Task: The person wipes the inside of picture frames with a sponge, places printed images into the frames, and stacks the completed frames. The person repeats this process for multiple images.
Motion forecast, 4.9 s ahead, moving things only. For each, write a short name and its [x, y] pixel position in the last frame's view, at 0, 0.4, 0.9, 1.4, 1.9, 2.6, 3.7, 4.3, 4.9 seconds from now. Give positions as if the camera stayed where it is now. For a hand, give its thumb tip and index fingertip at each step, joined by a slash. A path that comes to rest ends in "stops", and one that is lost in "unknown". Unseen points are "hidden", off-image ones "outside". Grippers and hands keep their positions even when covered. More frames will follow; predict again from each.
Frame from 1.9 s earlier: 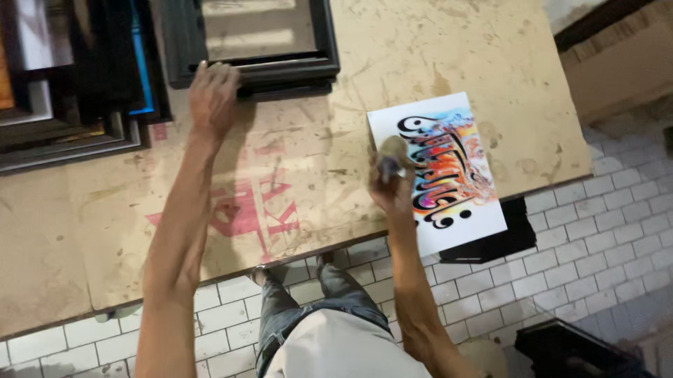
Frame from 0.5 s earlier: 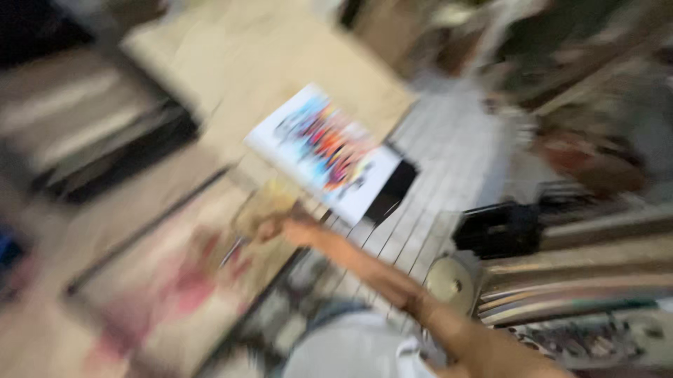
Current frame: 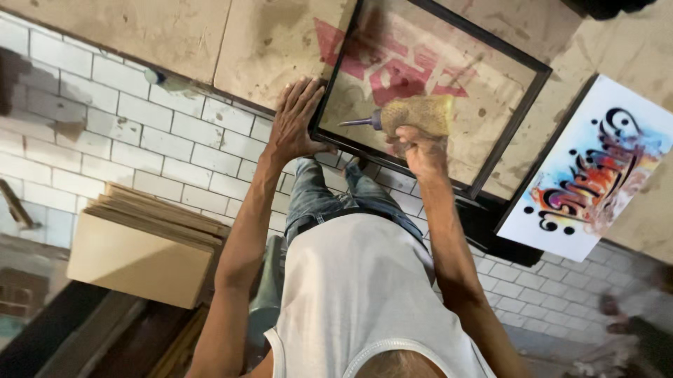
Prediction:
yellow glue bottle with purple nozzle: [413, 117] [386, 119] [376, 130] [399, 86] outside [504, 85] [458, 208] [502, 112] [469, 179]
thin black picture frame: [431, 92] [428, 94] [419, 103] [417, 109] [428, 104] [419, 101] [420, 93] [419, 94] [420, 87]
left hand: [333, 152]/[318, 86] [335, 154]/[322, 86] [337, 154]/[326, 89] [337, 158]/[327, 92] [337, 161]/[327, 99] [327, 161]/[318, 103] [330, 164]/[318, 97] stops
right hand: [400, 130]/[405, 120] [374, 131]/[381, 113] [362, 135]/[369, 112] [380, 89]/[393, 73] outside [481, 75]/[519, 68] [449, 206]/[469, 189] [482, 115]/[511, 89] [451, 189]/[474, 175]

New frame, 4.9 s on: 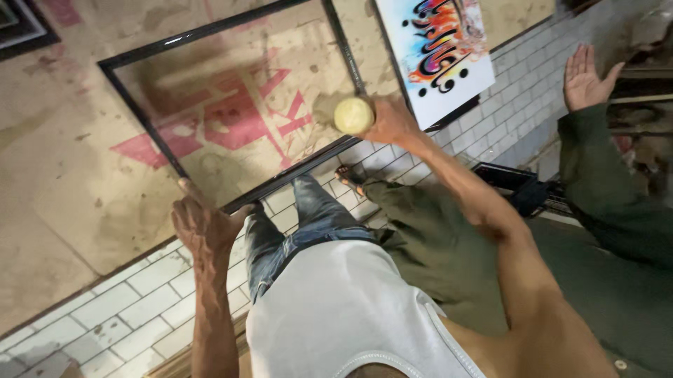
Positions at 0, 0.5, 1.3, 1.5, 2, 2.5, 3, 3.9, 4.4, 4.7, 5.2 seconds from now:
yellow glue bottle with purple nozzle: [352, 116] [190, 181] [387, 67] outside outside outside stops
colorful Arabic calligraphy print: [436, 44] [436, 44] [436, 44] [436, 44] [436, 44] [436, 44] [428, 25] [438, 26] [472, 49] [372, 90] [224, 126]
left hand: [251, 210]/[179, 180] [238, 207]/[198, 190] [230, 208]/[177, 183] [227, 211]/[173, 184] [249, 204]/[236, 182] [385, 148]/[394, 134] [413, 134]/[426, 114] [411, 132]/[429, 113] [407, 95]/[405, 51] [287, 151]/[269, 118] [167, 194]/[130, 178]
right hand: [350, 134]/[354, 106] [197, 206]/[186, 169] [380, 67]/[378, 69] outside outside [492, 86]/[498, 75] [492, 84]/[489, 75] [493, 84]/[493, 78] [518, 106]/[511, 85] [459, 84]/[455, 57] [337, 107]/[339, 82]

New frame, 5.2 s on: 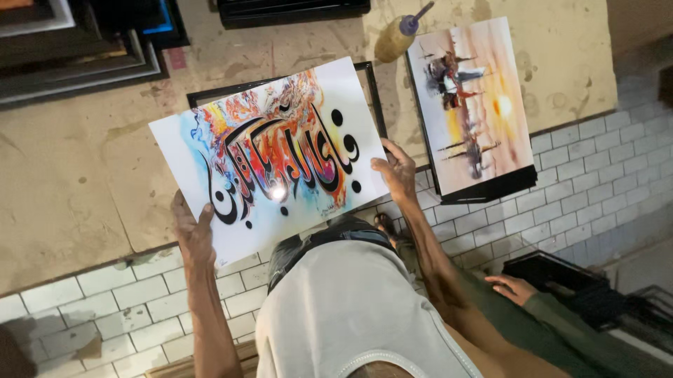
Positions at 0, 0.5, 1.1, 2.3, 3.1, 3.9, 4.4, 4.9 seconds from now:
thin black picture frame: [289, 142] [293, 142] [291, 144] [294, 146] outside outside outside outside
colorful Arabic calligraphy print: [271, 161] [291, 144] [291, 144] [295, 145] outside outside outside outside
left hand: [211, 206]/[190, 188] [231, 174]/[209, 151] [234, 171]/[211, 151] [226, 201]/[215, 187] outside outside outside outside
right hand: [374, 163]/[381, 141] [372, 160]/[387, 135] [368, 159]/[381, 136] [389, 184]/[386, 173] [235, 12]/outside outside outside [550, 154]/[504, 115]

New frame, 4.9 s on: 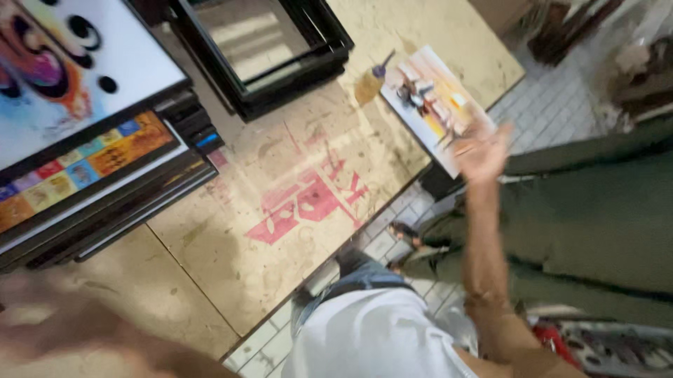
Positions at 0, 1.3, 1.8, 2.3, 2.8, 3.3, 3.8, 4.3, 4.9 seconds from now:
yellow glue bottle with purple nozzle: [370, 84] [457, 97] [594, 107] [594, 69] [487, 134] [430, 143] [403, 142] [375, 166] [316, 206]
thin black picture frame: [258, 31] [286, 72] [318, 167] [321, 167] [323, 167] [312, 180] [313, 173] [316, 170] [309, 173]
left hand: [64, 246]/[48, 244] [302, 184]/[309, 165] [306, 241]/[319, 222] unknown
right hand: [512, 116]/[469, 104] [466, 102]/[435, 92] [608, 114]/[579, 99] [615, 79]/[585, 60] [498, 132]/[471, 125] [428, 146]/[421, 142] [400, 149]/[395, 141] [372, 170]/[372, 166] [316, 212]/[311, 207]

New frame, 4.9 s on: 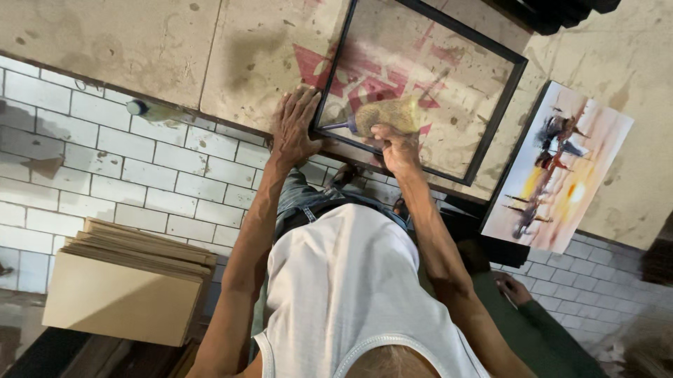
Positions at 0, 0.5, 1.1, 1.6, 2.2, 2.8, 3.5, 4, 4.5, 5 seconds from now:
yellow glue bottle with purple nozzle: [385, 119] [377, 119] [403, 49] outside [475, 46] [537, 78] [458, 191] [478, 142] [465, 148] [342, 99]
thin black picture frame: [419, 86] [418, 87] [419, 89] [416, 93] [401, 103] [396, 99] [394, 95] [390, 94] [398, 96] [403, 101]
left hand: [334, 144]/[318, 91] [339, 145]/[320, 83] [336, 148]/[321, 85] [335, 148]/[320, 86] [334, 150]/[325, 87] [336, 151]/[322, 83] [332, 153]/[321, 87] [333, 152]/[319, 86] [328, 157]/[320, 87] [312, 150]/[324, 101]
right hand: [376, 125]/[379, 117] [367, 129]/[373, 113] [392, 47]/[398, 41] outside [465, 30]/[495, 19] [525, 70]/[563, 52] [448, 192]/[474, 168] [466, 146]/[488, 118] [447, 163]/[462, 145] [333, 120]/[342, 95]

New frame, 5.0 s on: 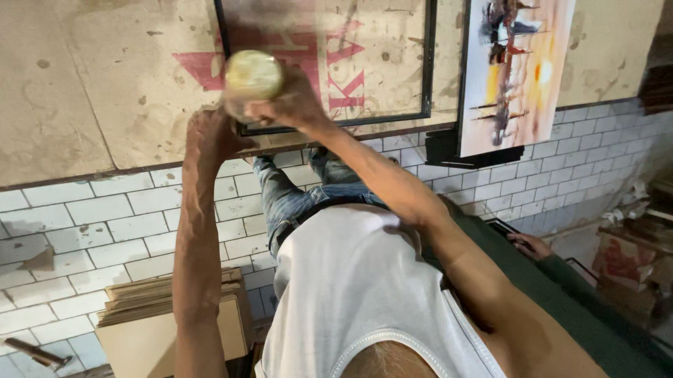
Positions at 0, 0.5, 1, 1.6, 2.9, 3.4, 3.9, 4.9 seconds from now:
yellow glue bottle with purple nozzle: [252, 82] [441, 71] outside outside stops
thin black picture frame: [328, 47] [313, 40] [298, 38] [333, 36] stops
sunset sailboats print: [515, 65] [515, 65] [515, 65] [515, 65] [500, 60] [521, 61] [549, 84] [320, 75]
left hand: [255, 144]/[240, 89] [251, 142]/[223, 74] [244, 141]/[213, 72] [314, 122]/[311, 92] [449, 161]/[477, 143] [451, 158]/[482, 140] [477, 124]/[509, 83] [222, 96]/[203, 64]
right hand: [252, 109]/[251, 76] [429, 82]/[432, 69] outside [634, 236]/[633, 192] [546, 132]/[552, 130] [556, 142]/[558, 137] [581, 172]/[590, 161] [419, 78]/[436, 51]

